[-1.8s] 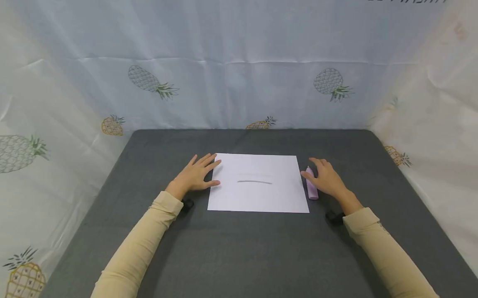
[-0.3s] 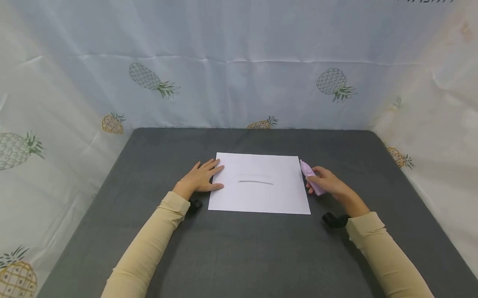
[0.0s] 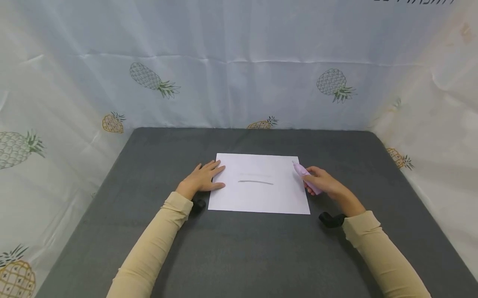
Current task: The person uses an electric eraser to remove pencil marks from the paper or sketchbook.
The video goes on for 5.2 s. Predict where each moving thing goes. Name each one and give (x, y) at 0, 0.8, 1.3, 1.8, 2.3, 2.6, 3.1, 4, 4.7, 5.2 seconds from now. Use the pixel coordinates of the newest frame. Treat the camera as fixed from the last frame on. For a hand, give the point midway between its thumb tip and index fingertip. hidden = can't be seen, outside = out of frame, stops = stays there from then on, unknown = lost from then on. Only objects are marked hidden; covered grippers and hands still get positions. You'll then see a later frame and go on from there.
lilac electric eraser: (308, 179) (298, 183) (298, 184) (297, 185) (297, 187) (296, 188) stops
right hand: (304, 176) (293, 181) (292, 183) (293, 186) (294, 188) (291, 190) stops

